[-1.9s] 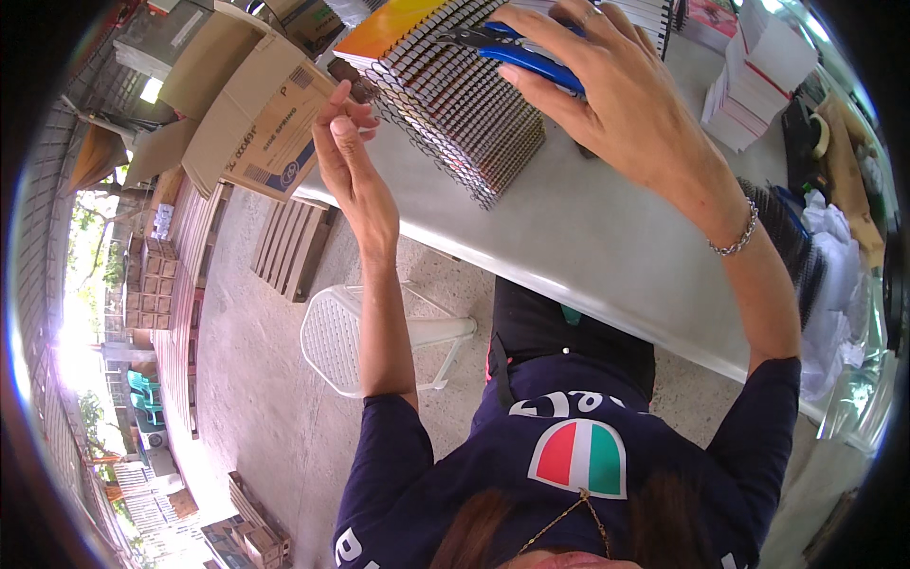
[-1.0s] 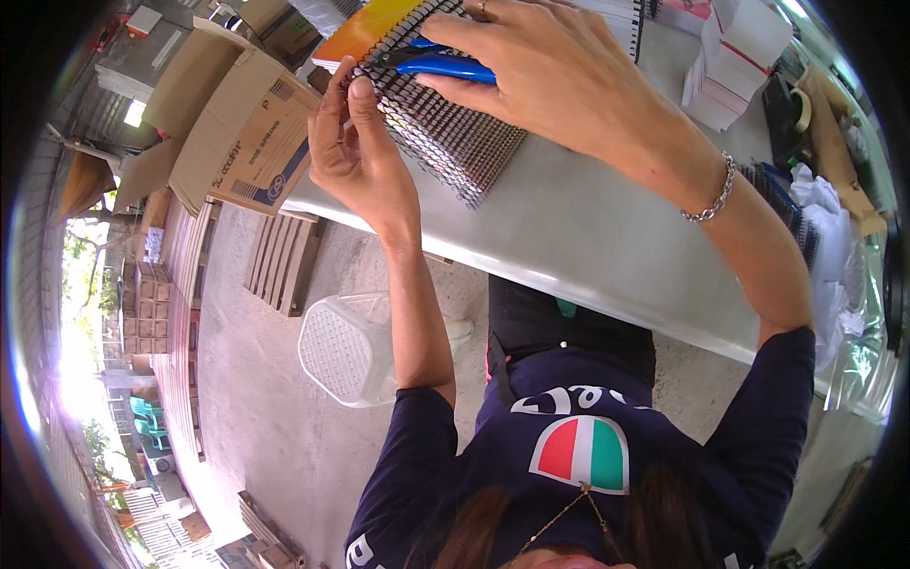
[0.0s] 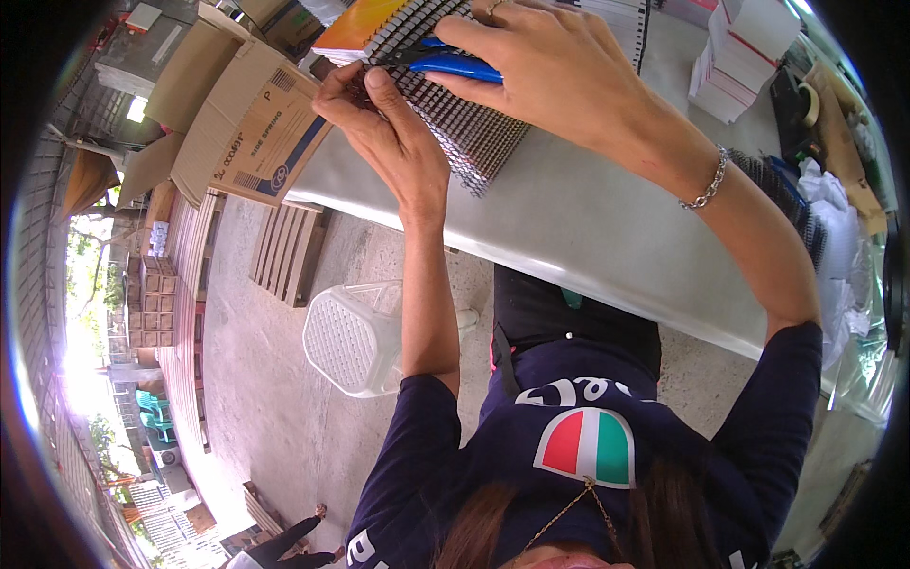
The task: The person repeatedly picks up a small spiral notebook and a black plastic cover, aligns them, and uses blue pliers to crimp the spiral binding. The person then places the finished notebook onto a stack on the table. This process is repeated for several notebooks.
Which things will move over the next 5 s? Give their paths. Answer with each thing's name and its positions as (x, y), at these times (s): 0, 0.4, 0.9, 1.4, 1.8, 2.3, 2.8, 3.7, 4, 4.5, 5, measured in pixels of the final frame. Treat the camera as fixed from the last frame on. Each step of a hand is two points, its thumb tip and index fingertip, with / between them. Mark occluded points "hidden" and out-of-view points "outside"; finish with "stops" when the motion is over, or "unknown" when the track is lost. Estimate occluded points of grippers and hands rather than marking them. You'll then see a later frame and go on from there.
blue-handled cutting pliers: (444, 60) (459, 56) (441, 72) (457, 72) (459, 70) (448, 81) (466, 80) (461, 90) (480, 90) (475, 96) (487, 100)
left hand: (373, 74)/(360, 71) (348, 88)/(349, 81) (361, 82)/(360, 78) (353, 92)/(358, 80) (373, 92)/(367, 84) (372, 93)/(368, 85) (381, 97)/(376, 89) (391, 105)/(389, 101) (386, 112)/(382, 99) (400, 109)/(397, 103) (379, 122)/(383, 109)
right hand: (439, 86)/(455, 45) (452, 82)/(462, 24) (446, 101)/(459, 62) (453, 102)/(456, 39) (451, 100)/(458, 40) (450, 110)/(478, 90) (454, 104)/(466, 55) (457, 112)/(470, 87) (469, 115)/(480, 66) (465, 126)/(473, 77) (475, 127)/(483, 75)

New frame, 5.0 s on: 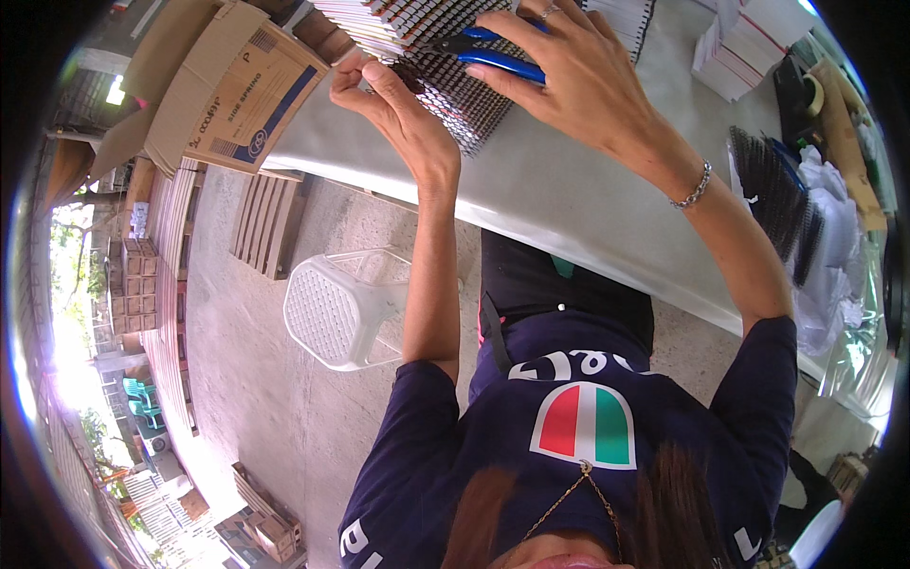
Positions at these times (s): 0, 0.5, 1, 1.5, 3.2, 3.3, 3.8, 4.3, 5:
blue-handled cutting pliers: (489, 50) (475, 60) (480, 62) (496, 65) (495, 82) (493, 83) (502, 88) (507, 93) (510, 98)
bunch of black spiral coil offcuts: hidden (384, 84) (396, 88) (391, 93) (415, 104) (416, 104) (411, 111) (429, 106) (438, 117)
left hand: (368, 69)/(372, 59) (387, 67)/(392, 63) (405, 71)/(402, 66) (387, 79)/(385, 67) (423, 87)/(414, 80) (425, 87)/(418, 80) (404, 97)/(414, 83) (410, 98)/(409, 89) (412, 111)/(416, 95)
right hand: (475, 77)/(485, 25) (466, 79)/(481, 48) (465, 80)/(477, 38) (482, 90)/(495, 43) (487, 101)/(497, 59) (481, 102)/(490, 64) (492, 108)/(499, 63) (492, 109)/(505, 74) (498, 120)/(509, 80)

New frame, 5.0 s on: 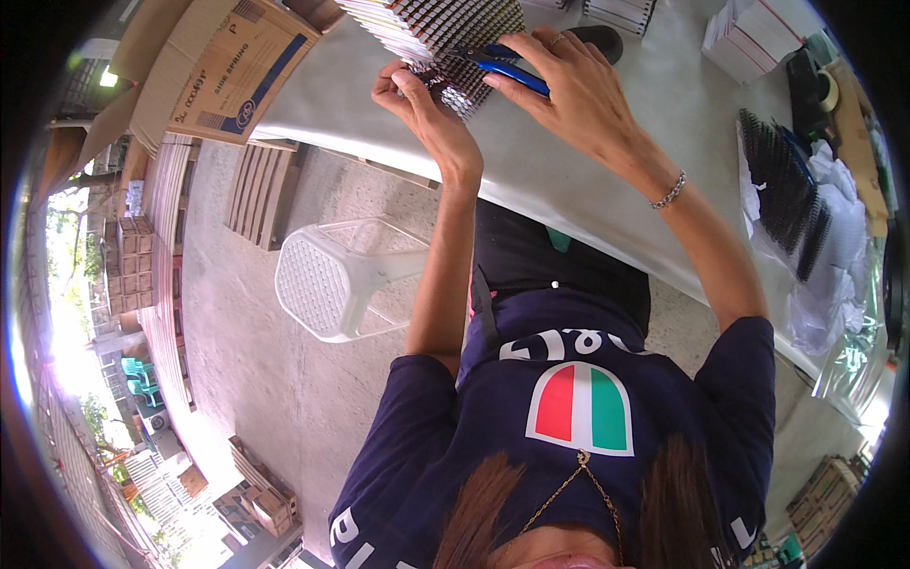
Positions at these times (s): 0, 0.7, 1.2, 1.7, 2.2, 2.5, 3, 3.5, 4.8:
blue-handled cutting pliers: (505, 63) (512, 67) (502, 71) (515, 77) (502, 76) (496, 83) (511, 82) (502, 87) (520, 90)
bunch of black spiral coil offcuts: (427, 81) (433, 85) (426, 90) (430, 87) (431, 95) (432, 95) (432, 98) stops
left hand: (398, 75)/(405, 59) (403, 79)/(416, 66) (440, 74)/(423, 66) (416, 81)/(414, 71) (446, 81)/(430, 71) (445, 81)/(431, 72) (440, 84)/(424, 76) (449, 83)/(437, 78) (443, 86)/(433, 79)
right hand: (490, 84)/(504, 44) (498, 88)/(510, 48) (490, 93)/(496, 49) (501, 92)/(515, 57) (492, 96)/(497, 55) (486, 95)/(495, 63) (503, 98)/(511, 61) (491, 100)/(503, 76) (505, 100)/(519, 72)

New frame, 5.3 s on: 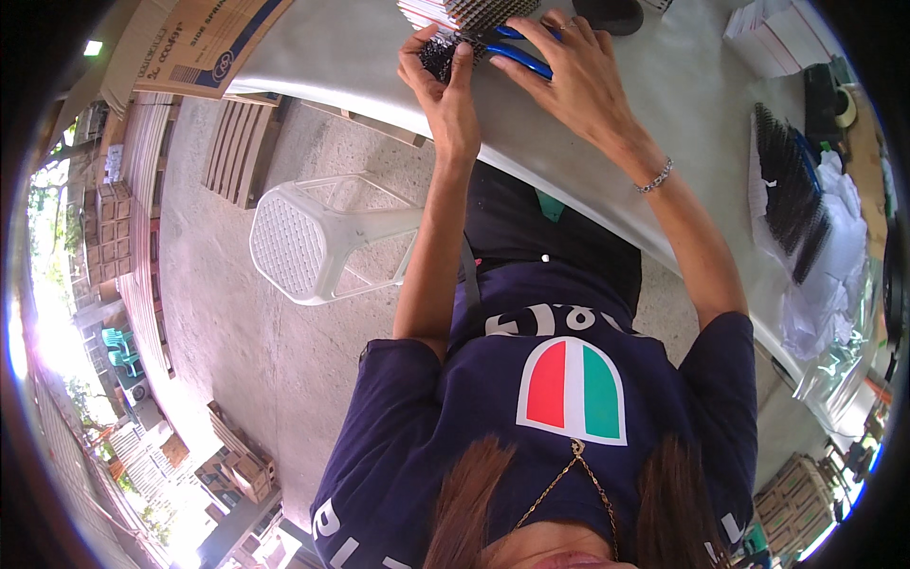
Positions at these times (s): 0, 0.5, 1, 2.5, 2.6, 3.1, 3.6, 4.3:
blue-handled cutting pliers: (513, 47) (517, 51) (525, 56) (516, 57) (509, 57) (523, 60) stops
left hand: (462, 46)/(436, 29) (457, 46)/(444, 37) (446, 48)/(437, 37) (468, 49)/(448, 40) (463, 48)/(444, 40) (469, 53)/(442, 40) (471, 55)/(452, 44) (473, 65)/(455, 50)
right hand: (505, 63)/(516, 22) (507, 64)/(517, 19) (503, 68)/(520, 43) (502, 68)/(515, 37) (498, 67)/(516, 47) (509, 77)/(524, 39) (504, 71)/(521, 50) (510, 77)/(522, 48)

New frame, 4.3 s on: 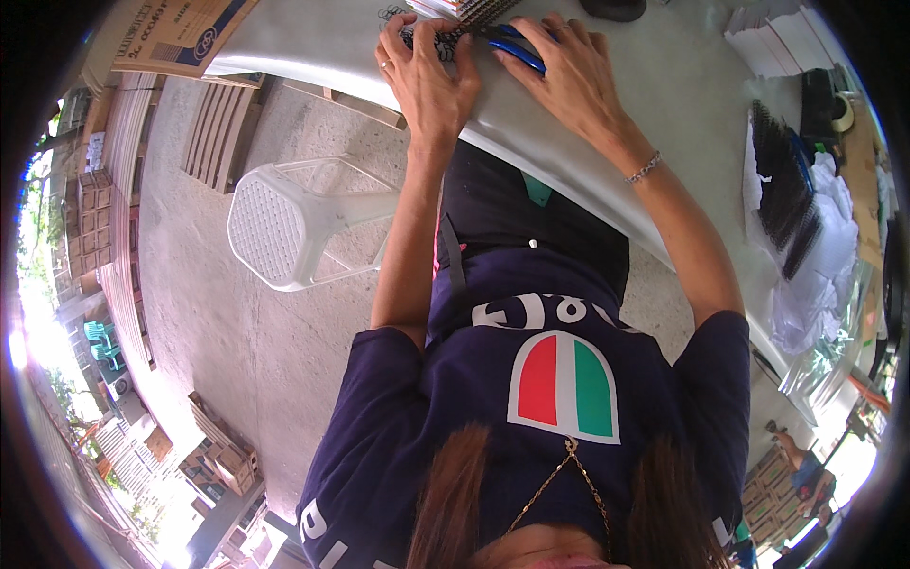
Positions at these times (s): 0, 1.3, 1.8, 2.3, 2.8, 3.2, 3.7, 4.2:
blue-handled cutting pliers: (513, 44) (521, 50) (501, 50) (577, 38) (599, 46) stops
left hand: (464, 43)/(447, 27) (455, 40)/(434, 29) (453, 41)/(434, 29) (448, 42)/(425, 24) (401, 34)/(402, 13) (444, 71)/(445, 42) (543, 89)/(531, 72) (578, 90)/(548, 61)
right hand: (503, 57)/(517, 28) (511, 65)/(529, 36) (498, 60)/(518, 46) (556, 56)/(584, 34) (436, 102)/(444, 38) (447, 105)/(452, 48) (508, 105)/(525, 67) (527, 83)/(540, 60)

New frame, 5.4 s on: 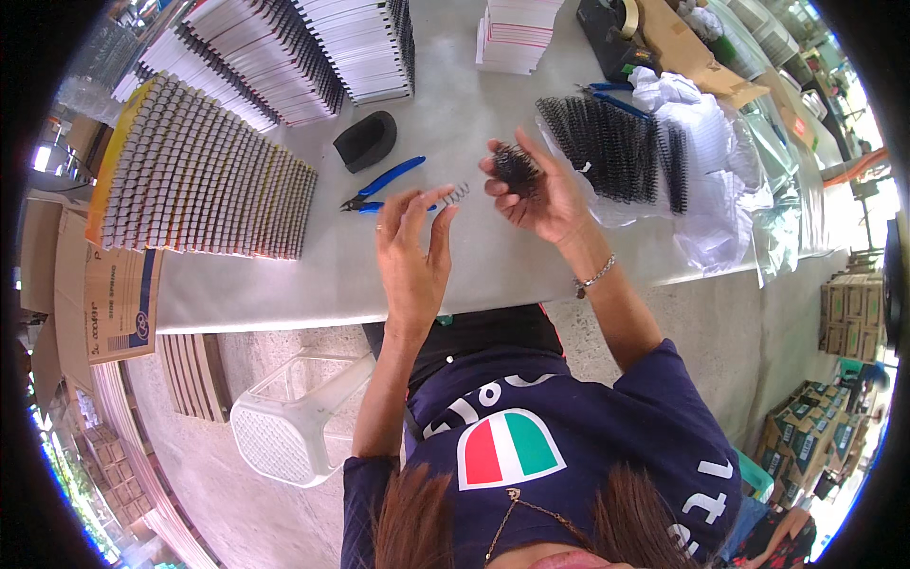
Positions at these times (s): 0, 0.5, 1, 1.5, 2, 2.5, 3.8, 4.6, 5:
blue-handled cutting pliers: (380, 193) (380, 193) (380, 193) (380, 193) (375, 177) (201, 205) (184, 221) (200, 228) (197, 230)
bunch of black spiral coil offcuts: (516, 169) (619, 76) hidden hidden hidden hidden hidden hidden hidden
left hand: (459, 212)/(452, 192) (462, 209)/(463, 177) (463, 263)/(467, 230) outside (205, 510)/(198, 384) (83, 205)/(95, 177) (105, 198)/(93, 181) (98, 202)/(88, 182) (96, 201)/(86, 181)
right hand: (519, 133)/(493, 146) (634, 53)/(612, 52) (673, 19)/(684, 10) (394, 223)/(383, 162) (390, 196)/(385, 154) (232, 238)/(211, 154) (206, 254)/(192, 192) (223, 256)/(193, 197) (206, 252)/(207, 206)

